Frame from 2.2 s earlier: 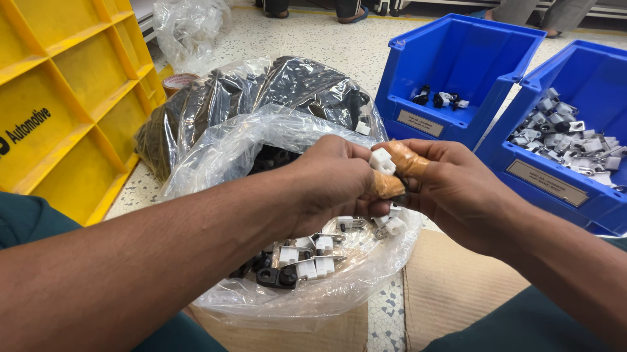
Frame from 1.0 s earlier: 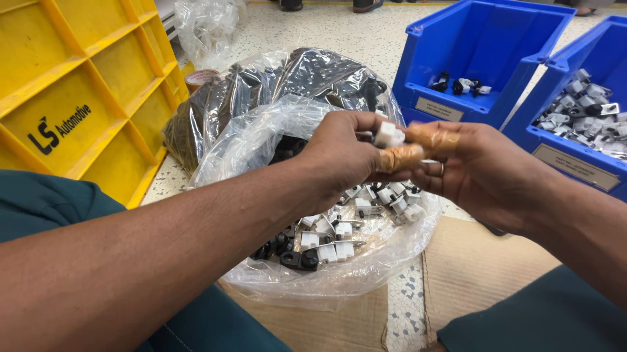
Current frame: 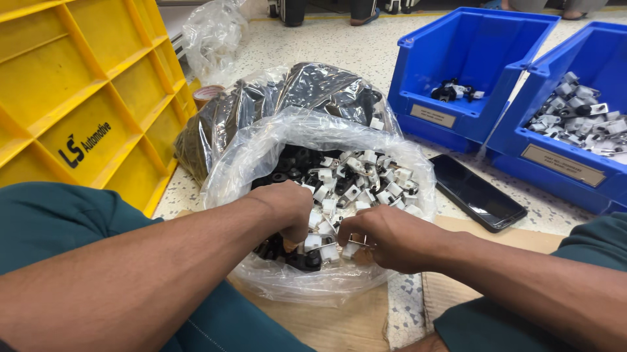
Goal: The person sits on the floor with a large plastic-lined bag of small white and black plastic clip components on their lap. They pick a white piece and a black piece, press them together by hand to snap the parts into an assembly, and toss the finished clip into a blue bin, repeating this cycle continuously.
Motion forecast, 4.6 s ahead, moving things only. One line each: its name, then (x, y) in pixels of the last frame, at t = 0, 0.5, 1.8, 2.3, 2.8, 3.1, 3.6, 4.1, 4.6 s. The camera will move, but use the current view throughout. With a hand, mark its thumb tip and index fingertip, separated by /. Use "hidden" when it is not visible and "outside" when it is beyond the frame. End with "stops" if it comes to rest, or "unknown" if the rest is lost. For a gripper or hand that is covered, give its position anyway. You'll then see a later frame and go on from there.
black plastic clip piece: hidden (317, 132) (367, 116) (378, 114) (395, 122) (392, 138) (383, 133) (396, 161) (400, 142)
white clip with metal bracket: (353, 246) (350, 230) (398, 126) (396, 125) (409, 115) (398, 118) (389, 107) (399, 140) (405, 124)
left hand: (283, 236)/(285, 225) (320, 124)/(321, 116) (369, 143)/(371, 130) (372, 133)/(384, 125) (365, 130)/(368, 120) (376, 124)/(388, 132) (373, 117)/(382, 103) (383, 134)/(398, 144) (391, 106)/(401, 121)
right hand: (360, 262)/(341, 244) (364, 236)/(346, 219) (405, 134)/(394, 122) (408, 135)/(393, 124) (418, 129)/(407, 118) (399, 126)/(401, 114) (405, 130)/(395, 129) (421, 115)/(404, 117) (415, 116)/(397, 111)

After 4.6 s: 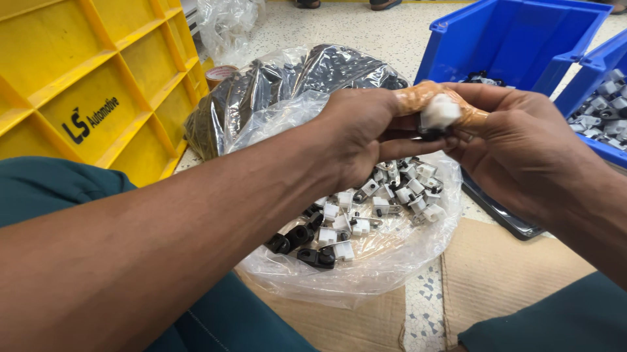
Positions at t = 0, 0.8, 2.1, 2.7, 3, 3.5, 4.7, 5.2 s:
black plastic clip piece: (432, 133) (441, 162) (419, 139) (443, 149) (444, 157) (437, 148) hidden hidden
white clip with metal bracket: (440, 112) (452, 145) (393, 116) (418, 115) (426, 122) (414, 123) hidden hidden
black plastic clip piece: hidden hidden hidden hidden hidden hidden (323, 178) (338, 134)
left hand: (427, 91)/(435, 109) (439, 125)/(441, 138) (418, 127)/(420, 135) (433, 135)/(436, 138) (433, 142)/(432, 142) (438, 138)/(435, 144) (326, 160)/(321, 166) (334, 135)/(337, 135)
right hand: (452, 104)/(431, 98) (450, 106)/(417, 104) (439, 110)/(420, 125) (449, 122)/(430, 115) (440, 123)/(419, 115) (443, 123)/(421, 128) (368, 250)/(350, 226) (365, 234)/(350, 209)

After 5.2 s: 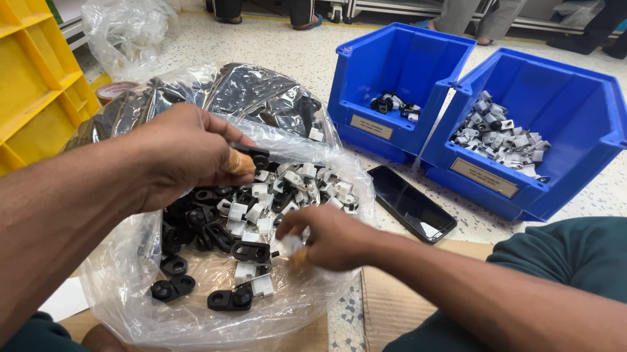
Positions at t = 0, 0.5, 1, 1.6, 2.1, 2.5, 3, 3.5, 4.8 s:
black plastic clip piece: (252, 155) (275, 147) (278, 146) (282, 149) (283, 135) (304, 124) (305, 139) (310, 168) (323, 153)
white clip with metal bracket: (291, 244) (307, 155) (312, 137) (309, 149) (312, 143) (317, 142) (319, 136) (315, 140) (324, 134)
left hand: (247, 158)/(252, 156) (277, 153)/(280, 146) (284, 151)/(288, 149) (291, 154)/(296, 152) (292, 145)/(299, 155) (299, 155)/(301, 140) (293, 138)/(302, 150) (295, 152)/(298, 151) (311, 131)/(325, 140)
right hand: (294, 263)/(277, 236) (318, 165)/(298, 147) (323, 149)/(302, 128) (317, 161)/(296, 140) (322, 154)/(310, 138) (326, 151)/(310, 145) (324, 148)/(312, 136) (329, 154)/(314, 141) (349, 114)/(333, 122)

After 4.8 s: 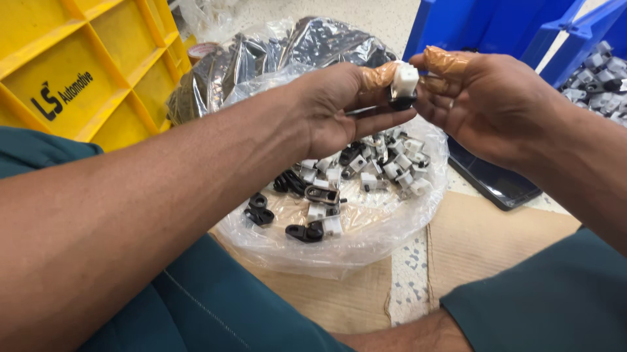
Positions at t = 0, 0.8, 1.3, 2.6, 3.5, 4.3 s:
black plastic clip piece: (403, 102) (417, 93) (422, 114) (402, 111) hidden hidden
white clip with metal bracket: (405, 80) (428, 74) (432, 94) (385, 79) (398, 76) hidden
left hand: (392, 75)/(406, 88) (415, 56)/(424, 67) (419, 82)/(423, 95) (393, 93)/(403, 107) (403, 98)/(408, 83) (327, 172)/(331, 160)
right hand: (439, 54)/(417, 67) (434, 72)/(415, 58) (434, 62)/(409, 70) (411, 85)/(399, 90) (433, 71)/(408, 80) (384, 126)/(370, 123)

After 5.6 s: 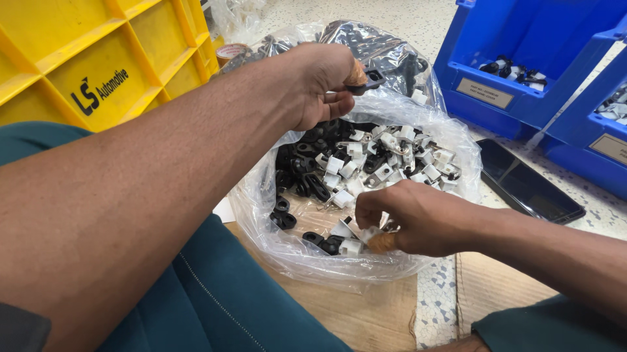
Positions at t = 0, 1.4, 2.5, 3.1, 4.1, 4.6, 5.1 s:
black plastic clip piece: (365, 81) (438, 74) (438, 85) (444, 99) (454, 127) (445, 117) (438, 107)
white clip with metal bracket: (369, 235) (441, 102) (436, 62) (443, 81) (464, 106) (426, 67) (418, 73)
left hand: (364, 73)/(365, 84) (430, 80)/(440, 62) (417, 64)/(429, 60) (431, 71)/(450, 82) (447, 88)/(446, 106) (443, 68)/(438, 88) (427, 91)/(438, 103)
right hand: (374, 250)/(372, 226) (458, 86)/(436, 93) (463, 84)/(445, 72) (458, 61)/(434, 66) (457, 70)/(433, 73) (453, 77)/(436, 85) (447, 80)/(432, 85)

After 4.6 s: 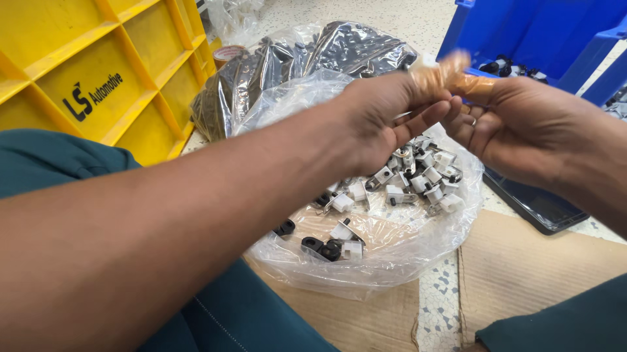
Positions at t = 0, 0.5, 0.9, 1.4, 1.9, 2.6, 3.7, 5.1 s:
black plastic clip piece: (450, 118) (441, 108) (452, 114) (463, 106) hidden hidden hidden hidden
white clip with metal bracket: (427, 66) (419, 73) (435, 76) (443, 77) (472, 30) hidden hidden hidden
black plastic clip piece: hidden hidden hidden hidden hidden hidden (359, 87) (421, 74)
white clip with metal bracket: (342, 232) (342, 232) (342, 232) (342, 232) (342, 232) (348, 236) (365, 233) (461, 88)
left hand: (446, 67)/(440, 88) (429, 91)/(440, 104) (443, 97)/(450, 106) (452, 95)/(449, 105) (411, 87)/(397, 91) (315, 182)/(317, 172) (353, 76)/(354, 87) (425, 101)/(418, 92)
right hand: (455, 76)/(438, 85) (450, 79)/(434, 85) (459, 81)/(439, 84) (455, 68)/(432, 69) (503, 55)/(482, 57) (352, 240)/(341, 228) (368, 253)/(359, 227) (465, 104)/(450, 93)

